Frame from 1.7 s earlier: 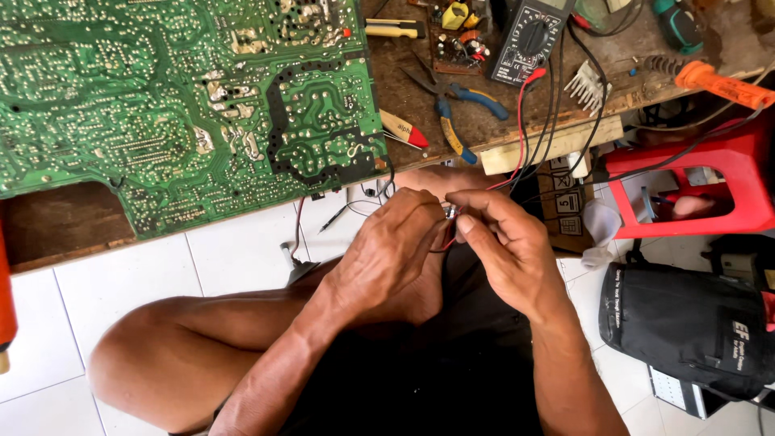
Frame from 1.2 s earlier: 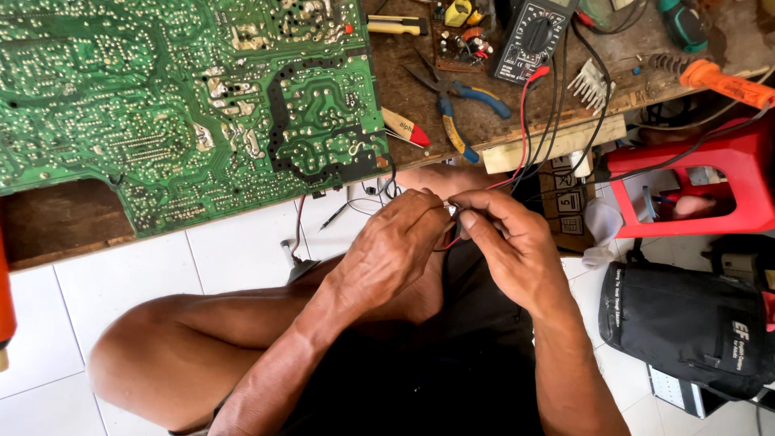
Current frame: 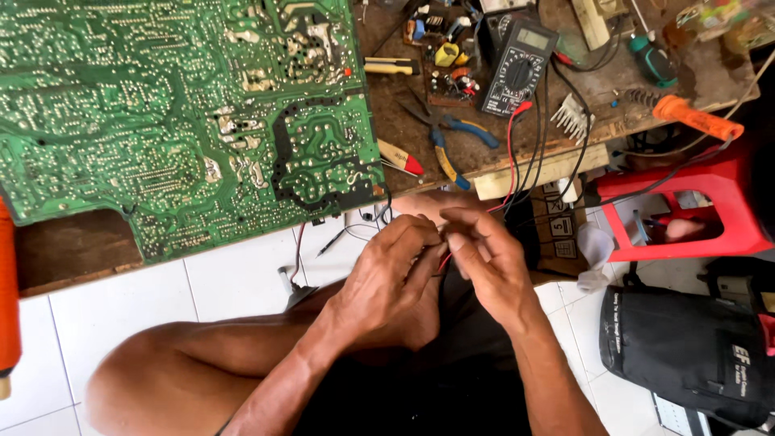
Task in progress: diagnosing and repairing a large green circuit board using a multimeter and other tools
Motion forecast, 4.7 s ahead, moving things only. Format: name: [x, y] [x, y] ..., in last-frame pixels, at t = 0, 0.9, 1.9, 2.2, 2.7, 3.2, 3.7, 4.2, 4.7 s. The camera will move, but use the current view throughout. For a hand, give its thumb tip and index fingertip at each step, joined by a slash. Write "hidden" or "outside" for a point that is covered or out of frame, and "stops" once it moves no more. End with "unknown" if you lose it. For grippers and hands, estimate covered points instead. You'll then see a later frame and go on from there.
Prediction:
small three-legged electronic component: [441, 228] [419, 225] [429, 288] [430, 321] hidden hidden hidden hidden [527, 318]
red multimeter probe with lead: [446, 259] [391, 322] hidden hidden hidden hidden hidden hidden hidden
black test probe with lead: hidden hidden hidden hidden hidden hidden hidden outside [718, 363]
grey taped test probe with lead: hidden hidden hidden hidden hidden hidden hidden outside [747, 402]
left hand: [445, 250]/[443, 248] [410, 228]/[408, 233] [426, 296]/[419, 302] [427, 325]/[423, 330] [501, 277]/[498, 277] [589, 296]/[579, 316] [534, 263]/[530, 284] [484, 245]/[477, 270] [526, 326]/[521, 330]
right hand: [452, 236]/[443, 215] [373, 334]/[373, 312] [517, 237]/[520, 232] [500, 239]/[502, 237] [573, 242]/[547, 243] [572, 314]/[514, 320] outside outside [719, 415]/[684, 389]

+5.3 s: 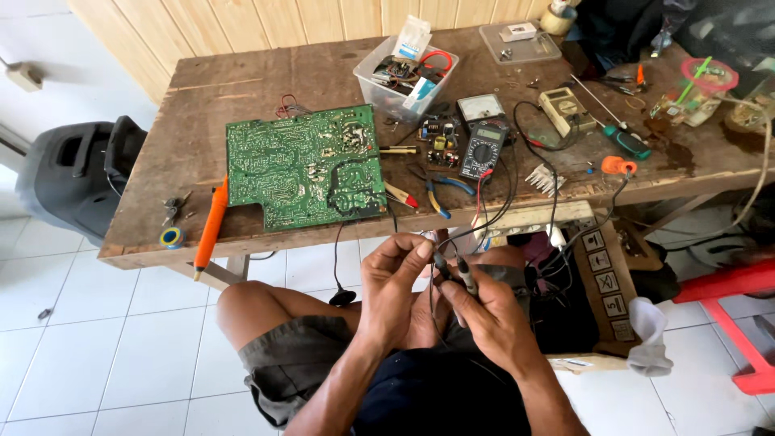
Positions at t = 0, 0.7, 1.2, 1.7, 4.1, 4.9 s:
black test probe with lead: [442, 266] [443, 266] [442, 257] hidden [265, 283] [343, 292]
grey taped test probe with lead: [466, 274] [460, 275] [471, 256] [462, 261] [747, 323] [459, 300]
left hand: [429, 247]/[430, 250] [435, 247]/[437, 252] [431, 249]/[431, 250] [443, 263]/[445, 257] [234, 254]/[242, 264] [435, 305]/[439, 303]
right hand: [444, 285]/[430, 279] [440, 283]/[441, 305] [469, 267]/[470, 226] [465, 267]/[453, 237] [717, 281]/[732, 241] [466, 309]/[445, 287]

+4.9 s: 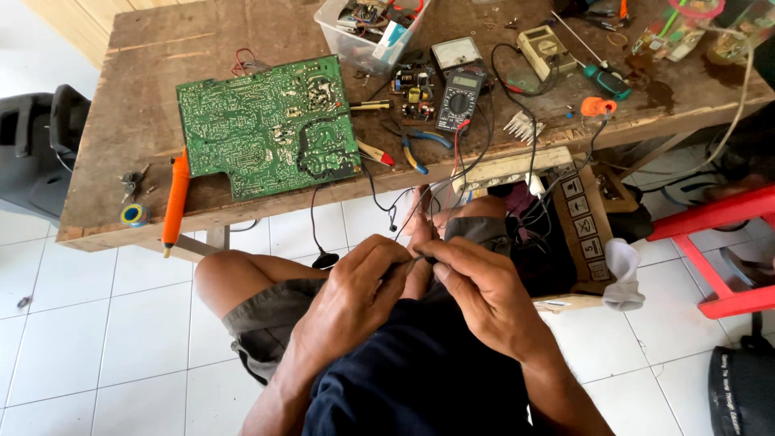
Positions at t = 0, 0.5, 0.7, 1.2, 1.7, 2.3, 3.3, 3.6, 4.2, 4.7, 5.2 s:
black test probe with lead: [308, 260] [353, 261] [368, 261] [385, 289] [381, 272] [377, 253] hidden hidden hidden [324, 279] [317, 280]
grey taped test probe with lead: [430, 259] [431, 256] [427, 259] [420, 259] [418, 261] [440, 244] [437, 242] [436, 248] hidden hidden hidden
left hand: [406, 266]/[409, 263] [403, 267]/[407, 263] [393, 253]/[396, 259] [396, 249]/[403, 253] [402, 253]/[407, 257] [400, 247]/[402, 248] [408, 253]/[408, 243] [406, 250]/[405, 248] [403, 254]/[407, 251] [411, 258]/[413, 257] [407, 261]/[411, 256]
right hand: [437, 268]/[415, 247] [438, 266]/[415, 239] [430, 269]/[420, 233] [423, 267]/[414, 227] [421, 270]/[414, 230] [440, 246]/[424, 225] [416, 245]/[417, 242] [412, 251]/[413, 246] [424, 249]/[404, 226] [426, 250]/[406, 232] [428, 251]/[408, 237]

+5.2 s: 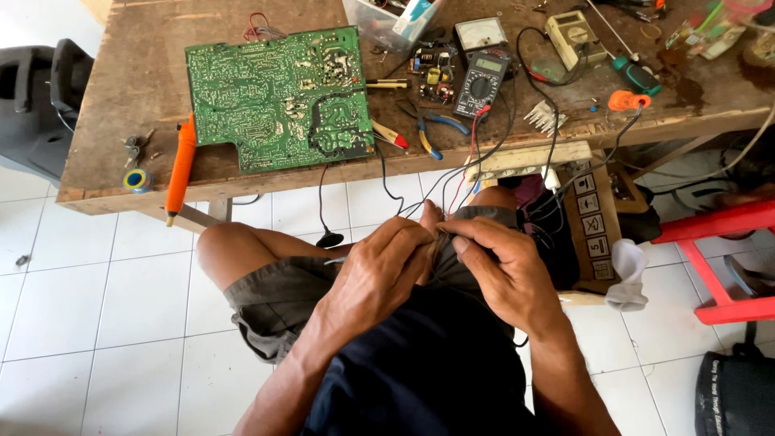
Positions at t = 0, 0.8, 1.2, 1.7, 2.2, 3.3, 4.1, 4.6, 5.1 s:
black test probe with lead: [337, 260] [338, 265] [359, 261] [382, 256] [403, 251] [400, 250] [393, 247] hidden hidden
grey taped test probe with lead: hidden hidden [461, 246] [476, 227] [464, 237] [457, 239] [433, 235] [435, 219] [466, 207]
left hand: [431, 246]/[435, 242] [429, 249]/[430, 250] [427, 248]/[427, 252] [428, 242]/[431, 237] [436, 250]/[439, 238] [428, 241]/[431, 246] [412, 244]/[412, 249] unknown
right hand: [455, 237]/[433, 221] [451, 239]/[430, 228] [438, 250]/[432, 238] [452, 235]/[454, 225] [440, 245]/[438, 233] [438, 243]/[432, 219] [420, 236]/[420, 234] [424, 216]/[420, 217] [453, 206]/[452, 204]

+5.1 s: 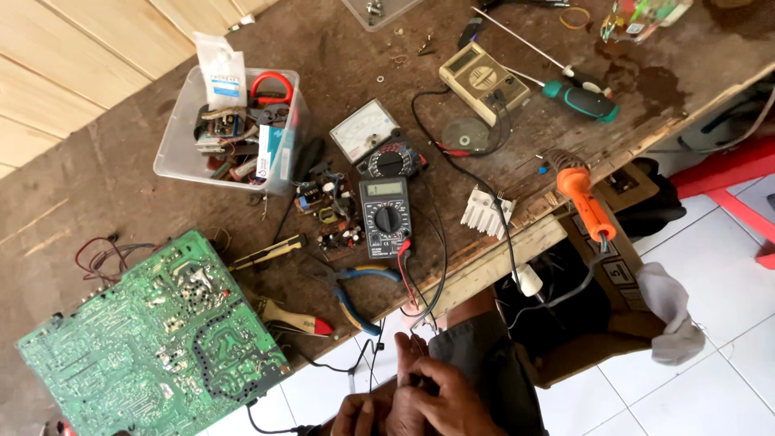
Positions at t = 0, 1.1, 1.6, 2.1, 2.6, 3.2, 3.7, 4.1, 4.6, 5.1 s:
small three-legged electronic component: hidden outside outside outside outside outside outside [330, 414] [338, 410] hidden
black test probe with lead: hidden outside outside outside outside outside outside [315, 425] hidden hidden
grey taped test probe with lead: [424, 383] outside outside outside outside outside outside [373, 347] [440, 190] [437, 360]
left hand: [369, 403]/[381, 411] outside outside outside outside outside outside [326, 420]/[331, 413] [333, 415]/[336, 414] [366, 371]/[366, 357]
right hand: [407, 391]/[405, 388] outside outside outside/[327, 415] outside/[324, 427] outside/[320, 425] [330, 429]/[329, 412] [380, 330]/[383, 324] [436, 186]/[441, 186] [450, 357]/[441, 328]

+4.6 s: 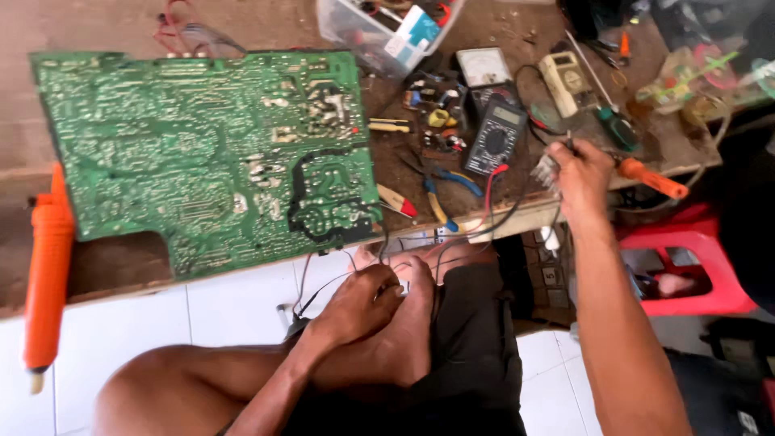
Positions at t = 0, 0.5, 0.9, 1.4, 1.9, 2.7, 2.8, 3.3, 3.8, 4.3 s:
blue and yellow long-nose pliers: [431, 177] [431, 177] [431, 177] [431, 177] [431, 177] [431, 177] [431, 177] [459, 181] [395, 259] [399, 260]
small dark replacement component: hidden outside outside outside [89, 211] [302, 191] [334, 189] [327, 198] [341, 214] [345, 217]
grey taped test probe with lead: [568, 145] [476, 289] hidden hidden hidden [455, 300] [455, 300] [455, 300] hidden hidden
left hand: [399, 291]/[396, 293] [372, 291]/[371, 280] [376, 298]/[372, 292] [72, 254]/[69, 237] outside [290, 203]/[298, 182] [326, 201]/[330, 178] [320, 208]/[320, 198] [332, 223]/[333, 217] [338, 225]/[342, 227]
right hand: [552, 145]/[556, 148] [476, 295]/[474, 270] [447, 316]/[453, 283] [418, 326]/[423, 291] [424, 323]/[426, 285] [420, 211]/[445, 177] [408, 203]/[438, 168] [445, 198]/[443, 183] [369, 269]/[381, 246] [370, 260]/[384, 250]

